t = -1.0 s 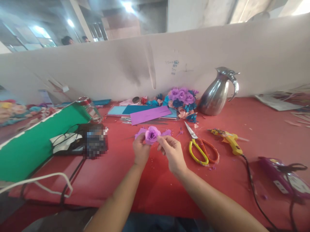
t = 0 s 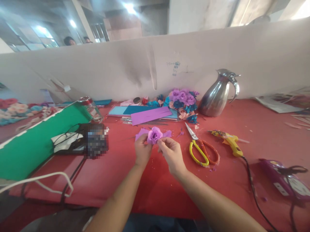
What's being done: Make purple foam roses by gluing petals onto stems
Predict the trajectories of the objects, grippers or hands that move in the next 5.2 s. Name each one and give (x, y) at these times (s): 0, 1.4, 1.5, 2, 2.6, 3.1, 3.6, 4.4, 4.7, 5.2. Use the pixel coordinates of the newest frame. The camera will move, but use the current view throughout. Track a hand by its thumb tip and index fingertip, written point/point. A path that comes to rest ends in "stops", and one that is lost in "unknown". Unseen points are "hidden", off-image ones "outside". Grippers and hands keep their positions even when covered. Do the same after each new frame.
purple foam rose: (155, 135) (156, 136) (157, 136) (155, 136) (156, 136) (156, 137) (158, 134) (200, 84) (191, 81) (180, 90)
left hand: (155, 138)/(154, 138) (155, 139)/(159, 137) (154, 139)/(159, 137) (154, 137)/(157, 136) (154, 138)/(157, 138) (154, 138)/(158, 140) (151, 135)/(152, 128) (151, 135)/(156, 130) (152, 138)/(160, 132) (153, 139)/(160, 131)
right hand: (158, 141)/(158, 146) (169, 134)/(167, 133) (167, 135)/(165, 134) (167, 134)/(166, 135) (161, 141)/(158, 137) (161, 140)/(158, 137) (165, 136)/(162, 133) (203, 82)/(201, 84) (192, 79)/(192, 81) (180, 87)/(179, 89)

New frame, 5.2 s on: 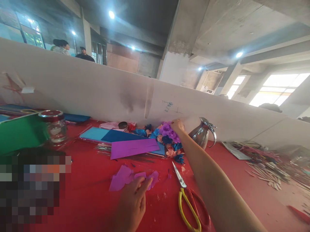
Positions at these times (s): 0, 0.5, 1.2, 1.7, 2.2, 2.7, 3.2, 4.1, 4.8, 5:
purple foam petal: hidden hidden hidden hidden hidden (122, 181) (124, 180) (145, 192) (158, 184) (157, 185)
left hand: (141, 188)/(153, 177) (140, 185)/(151, 177) (116, 173)/(118, 165) (119, 175)/(119, 164) (119, 173)/(119, 163) (112, 174)/(112, 163) (127, 178)/(130, 172) (148, 190)/(146, 189) (159, 186)/(156, 187) (156, 192)/(155, 191)
right hand: (172, 124)/(171, 125) (178, 126)/(177, 124) (145, 202)/(138, 204) (149, 202)/(143, 195) (148, 203)/(142, 202) (144, 212)/(137, 210) outside (150, 195)/(147, 190) (160, 187)/(158, 186) (159, 188)/(158, 188)

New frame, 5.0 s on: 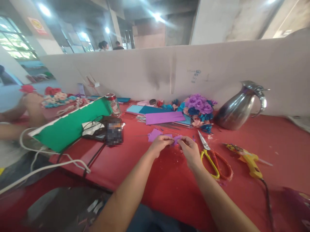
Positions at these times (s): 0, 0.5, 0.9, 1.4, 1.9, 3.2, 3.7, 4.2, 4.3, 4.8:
purple foam petal: (177, 139) (177, 138) (176, 136) (175, 136) (174, 135) (178, 138) (182, 137) (192, 135) (190, 136) (175, 143)
left hand: (176, 142)/(175, 142) (177, 144)/(177, 146) (176, 140)/(176, 141) (176, 140)/(175, 141) (175, 139)/(174, 139) (175, 138)/(173, 138) (174, 137)/(173, 140) (160, 134)/(164, 136) (162, 133)/(164, 134) (168, 129)/(170, 130)
right hand: (178, 139)/(177, 140) (176, 139)/(176, 141) (175, 139)/(176, 140) (179, 138)/(178, 138) (175, 140)/(176, 137) (175, 140)/(174, 140) (181, 138)/(181, 141) (193, 134)/(192, 138) (189, 135)/(187, 139) (175, 145)/(173, 145)

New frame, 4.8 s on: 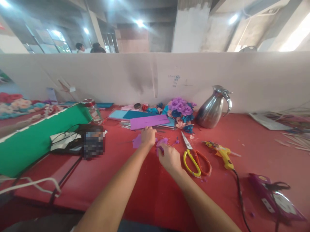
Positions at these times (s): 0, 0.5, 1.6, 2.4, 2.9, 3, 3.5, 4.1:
purple foam petal: (160, 148) (160, 146) (169, 140) (167, 140) (163, 141) (164, 141) (162, 142) (160, 142)
thin wire stem: hidden (166, 128) (165, 130) (156, 147) (158, 144) stops
left hand: (153, 133)/(156, 135) (161, 130)/(163, 132) (158, 129)/(163, 130) (158, 149)/(160, 148) (161, 147)/(161, 146) (161, 146)/(161, 146) (160, 146)/(159, 148) (159, 143)/(158, 146)
right hand: (161, 149)/(159, 149) (161, 149)/(159, 150) (167, 139)/(166, 144) (165, 137)/(163, 142) (162, 141)/(162, 147) (161, 141)/(161, 146) (160, 144)/(161, 144) (162, 142)/(162, 144)

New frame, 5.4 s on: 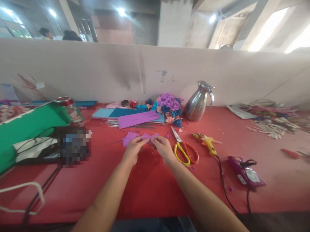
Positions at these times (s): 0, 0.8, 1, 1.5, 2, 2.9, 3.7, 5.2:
yellow and red scissors: (182, 146) (180, 146) (181, 147) (182, 147) (182, 153) (181, 149) stops
purple foam petal: (151, 137) (141, 135) (140, 135) (138, 136) (168, 129) stops
left hand: (150, 140)/(149, 139) (143, 136)/(139, 141) (142, 137)/(137, 141) (142, 138)/(138, 142) (149, 141)/(149, 142) (150, 141)/(149, 142) (151, 140)/(153, 139) (148, 140)/(148, 136)
right hand: (151, 139)/(151, 143) (184, 155)/(183, 146) (185, 157)/(185, 148) (183, 160)/(183, 145) (186, 163)/(184, 151) (155, 138)/(154, 140) (154, 139)/(157, 144) (153, 138)/(154, 140)

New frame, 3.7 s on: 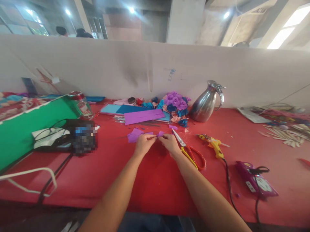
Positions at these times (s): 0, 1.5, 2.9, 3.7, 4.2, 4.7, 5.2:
yellow hot glue gun: (214, 143) (214, 143) (214, 143) (204, 140) (168, 151) stops
purple foam petal: (161, 135) (156, 135) (160, 136) (151, 150) stops
thin wire stem: (156, 137) (153, 134) (155, 135) (146, 148) stops
left hand: (156, 138)/(157, 136) (153, 137)/(153, 134) (159, 138)/(156, 136) (149, 149)/(146, 152) (149, 150)/(147, 153) (150, 151)/(147, 153) (151, 151)/(147, 153)
right hand: (159, 137)/(162, 142) (159, 136)/(159, 137) (167, 141)/(165, 141) (198, 152)/(201, 148) (166, 158)/(169, 161) (166, 158)/(170, 161) (168, 157)/(170, 159)

